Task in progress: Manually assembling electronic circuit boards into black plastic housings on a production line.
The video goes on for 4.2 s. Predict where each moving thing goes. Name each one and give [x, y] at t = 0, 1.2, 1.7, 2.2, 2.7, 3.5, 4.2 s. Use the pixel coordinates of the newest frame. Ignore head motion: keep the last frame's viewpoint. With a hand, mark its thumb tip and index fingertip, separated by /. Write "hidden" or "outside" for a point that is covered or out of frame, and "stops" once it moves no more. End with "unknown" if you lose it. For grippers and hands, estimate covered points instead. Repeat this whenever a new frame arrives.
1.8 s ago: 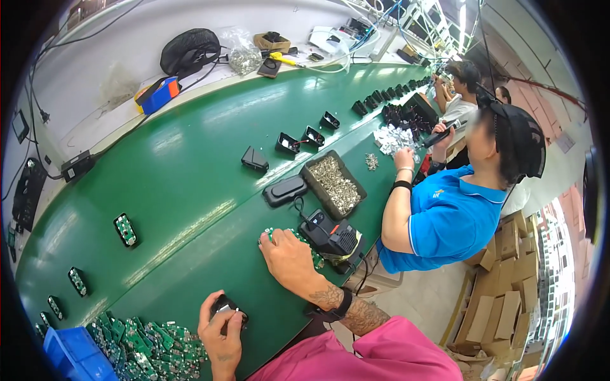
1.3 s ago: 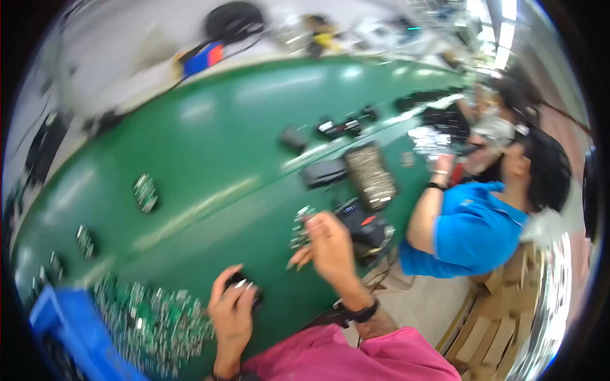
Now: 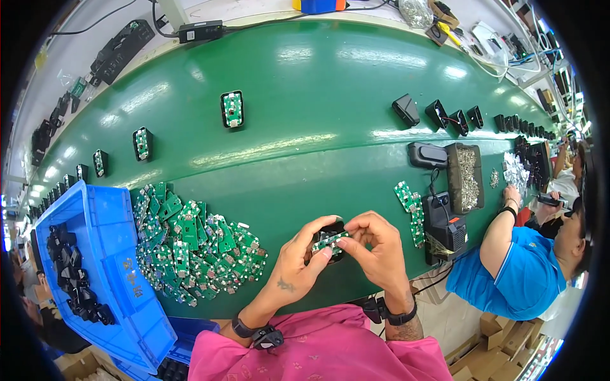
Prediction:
black plastic housing: [330, 236] [325, 232] [311, 231] [308, 223] [317, 220] [313, 240] [288, 221]
green circuit board: [330, 242] [329, 242] [319, 234] [313, 231] [323, 231] [318, 256] [291, 235]
left hand: [329, 252]/[331, 219] [325, 248]/[334, 218] [311, 243]/[321, 217] [313, 245]/[306, 201] [313, 236]/[319, 202] [321, 246]/[321, 219] [284, 247]/[272, 209]
right hand: [345, 240]/[348, 229] [340, 253]/[344, 252] [325, 251]/[330, 252] [324, 226]/[331, 225] [334, 230]/[331, 240] [334, 271]/[334, 269] [296, 231]/[306, 238]

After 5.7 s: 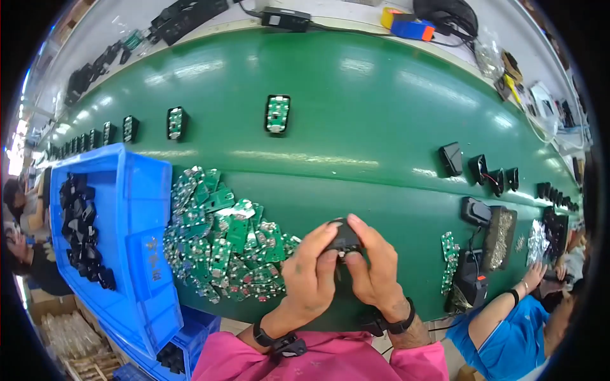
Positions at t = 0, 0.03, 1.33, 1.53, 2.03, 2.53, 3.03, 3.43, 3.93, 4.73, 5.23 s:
black plastic housing: [344, 238] [341, 240] [342, 248] [343, 249] [346, 255] [314, 157] [302, 131] stops
green circuit board: [344, 253] [341, 256] [340, 249] [343, 253] [346, 262] [313, 156] [303, 130] stops
black plastic housing: [451, 159] [451, 159] [451, 159] [451, 159] [451, 159] [451, 159] [411, 188] [365, 217] [340, 285] [331, 282] [343, 288]
green circuit board: [448, 245] [448, 245] [448, 245] [448, 245] [448, 245] [448, 245] [448, 245] [448, 245] [448, 245] [448, 245] [417, 254]
left hand: [330, 251]/[328, 229] [331, 252]/[329, 231] [320, 235]/[329, 223] [327, 242]/[325, 219] [337, 246]/[336, 222] [313, 268]/[311, 244] [321, 290]/[327, 276] [334, 289]/[325, 248] [341, 295]/[342, 269] [344, 294]/[344, 282] [351, 295]/[356, 291]
right hand: [341, 253]/[346, 215] [339, 253]/[345, 215] [330, 274]/[343, 226] [345, 259]/[355, 220] [348, 249]/[356, 216] [334, 144]/[334, 129] [396, 134]/[417, 123] [371, 244]/[380, 232] [354, 302]/[359, 293] [414, 272]/[427, 252] [415, 263]/[428, 246]

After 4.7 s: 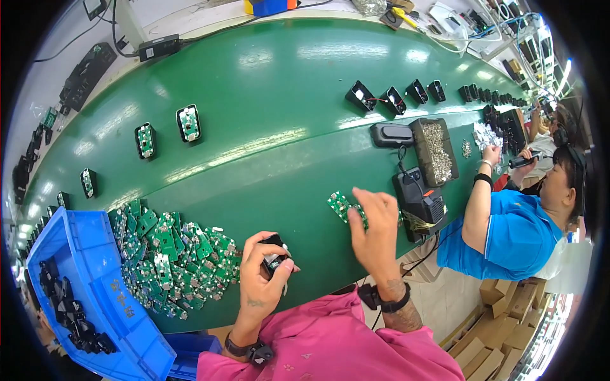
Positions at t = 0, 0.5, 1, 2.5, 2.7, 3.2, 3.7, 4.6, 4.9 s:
black plastic housing: [273, 255] [282, 258] [281, 251] [281, 242] [282, 241] [280, 240] [280, 240] [271, 242] [276, 248]
green circuit board: [340, 205] [350, 199] [306, 246] [293, 250] [290, 254] [294, 249] [296, 254] [274, 254] [284, 260]
left hand: [289, 262]/[283, 251] [294, 260]/[299, 255] [293, 256]/[299, 249] [292, 259]/[278, 222] [292, 258]/[280, 220] [294, 257]/[282, 221] [296, 263]/[291, 223] [279, 264]/[255, 231] [282, 268]/[269, 236]
right hand: [355, 216]/[357, 191] [351, 207]/[355, 185] [319, 239]/[318, 227] [312, 245]/[312, 238] [308, 252]/[300, 247] [307, 254]/[311, 254] [309, 260]/[313, 259] [282, 251]/[289, 245] [288, 256]/[286, 257]

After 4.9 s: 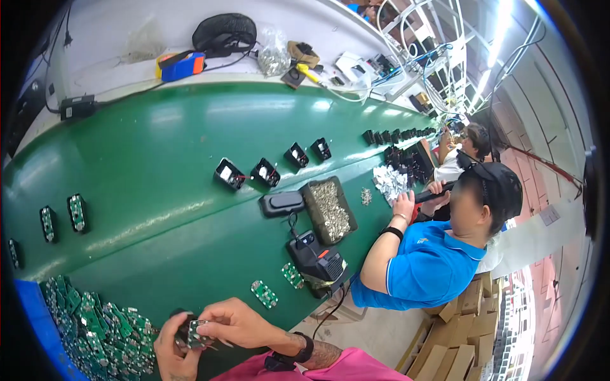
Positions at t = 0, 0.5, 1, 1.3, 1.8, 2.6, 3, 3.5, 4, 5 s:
black plastic housing: [185, 327] [179, 321] [181, 313] [183, 311] [189, 308] [182, 311] [176, 308] [172, 327] [145, 331] [96, 216]
green circuit board: [198, 333] [193, 329] [192, 330] [191, 327] [192, 313] [185, 317] [178, 313] [170, 325] [145, 331] [96, 215]
black plastic housing: [230, 174] [230, 174] [230, 174] [230, 174] [230, 174] [230, 174] [230, 174] [230, 174] [230, 174] [197, 201]
left hand: [198, 341]/[179, 313] [193, 328]/[173, 308] [199, 329]/[182, 296] [188, 324]/[168, 301] [192, 330]/[176, 296] [195, 320]/[182, 298] [186, 317]/[176, 295] [177, 314]/[197, 322] [165, 325]/[146, 299] [210, 357]/[174, 325]
right hand: [200, 331]/[199, 331] [199, 337]/[211, 335] [216, 328]/[221, 330] [196, 330]/[203, 330] [204, 312]/[211, 315] [200, 312]/[185, 290] [198, 317]/[185, 288] [197, 342]/[182, 297] [179, 336]/[144, 291] [203, 226]/[211, 199]

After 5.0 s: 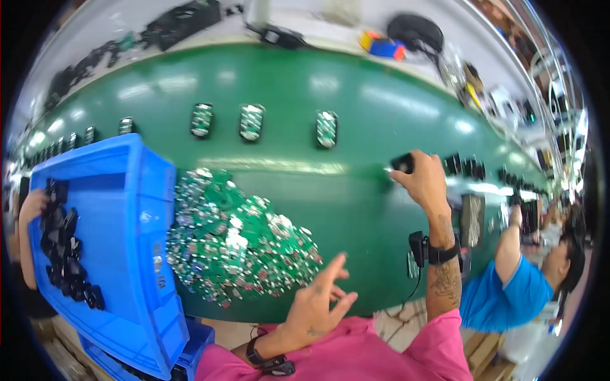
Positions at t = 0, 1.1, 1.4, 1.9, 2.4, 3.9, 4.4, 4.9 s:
black plastic housing: [403, 165] [348, 282] [360, 286] [366, 289] [372, 289] [370, 271] [369, 270] [339, 266]
green circuit board: [412, 265] [408, 266] [400, 269] [381, 296] [370, 291] [369, 284] [368, 289] [344, 273]
left hand: [351, 298]/[340, 258] [355, 294]/[357, 293] [365, 290]/[363, 297] [368, 295]/[363, 295] [371, 303]/[376, 275] [360, 289]/[376, 256] [358, 289]/[382, 264] [336, 282]/[336, 252]
right hand: [391, 187]/[403, 169] [406, 270]/[414, 250] [396, 273]/[410, 258] [394, 287]/[388, 276] [380, 288]/[382, 277] [376, 292]/[379, 292] [375, 292]/[377, 294] [349, 288]/[353, 286]

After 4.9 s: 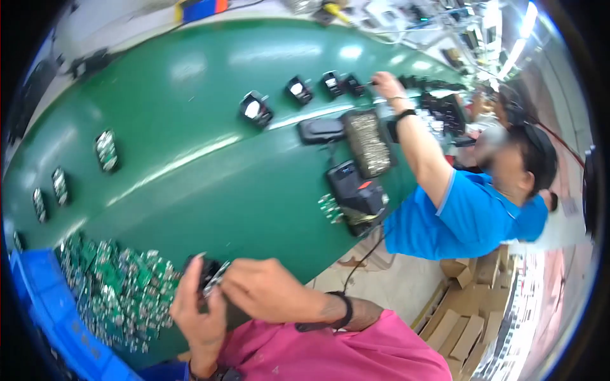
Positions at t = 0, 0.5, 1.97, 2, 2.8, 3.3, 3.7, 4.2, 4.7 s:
black plastic housing: [205, 273] [199, 269] [224, 245] [220, 245] [219, 256] [226, 269] [220, 262] [215, 255] [160, 131]
green circuit board: [217, 277] [203, 284] [233, 253] [230, 254] [220, 261] [226, 269] [224, 270] [220, 263] [158, 130]
left hand: [214, 290]/[194, 259] [221, 287]/[192, 253] [225, 272]/[209, 237] [224, 272]/[207, 237] [215, 272]/[198, 254] [215, 269]/[221, 258] [213, 271]/[199, 252] [210, 266]/[200, 248] [210, 289]/[179, 264]
right hand: [227, 293]/[231, 288] [216, 281]/[224, 276] [237, 255]/[254, 259] [235, 256]/[253, 260] [229, 264]/[215, 226] [231, 305]/[218, 245] [235, 284]/[216, 238] [232, 273]/[208, 228] [159, 143]/[162, 120]

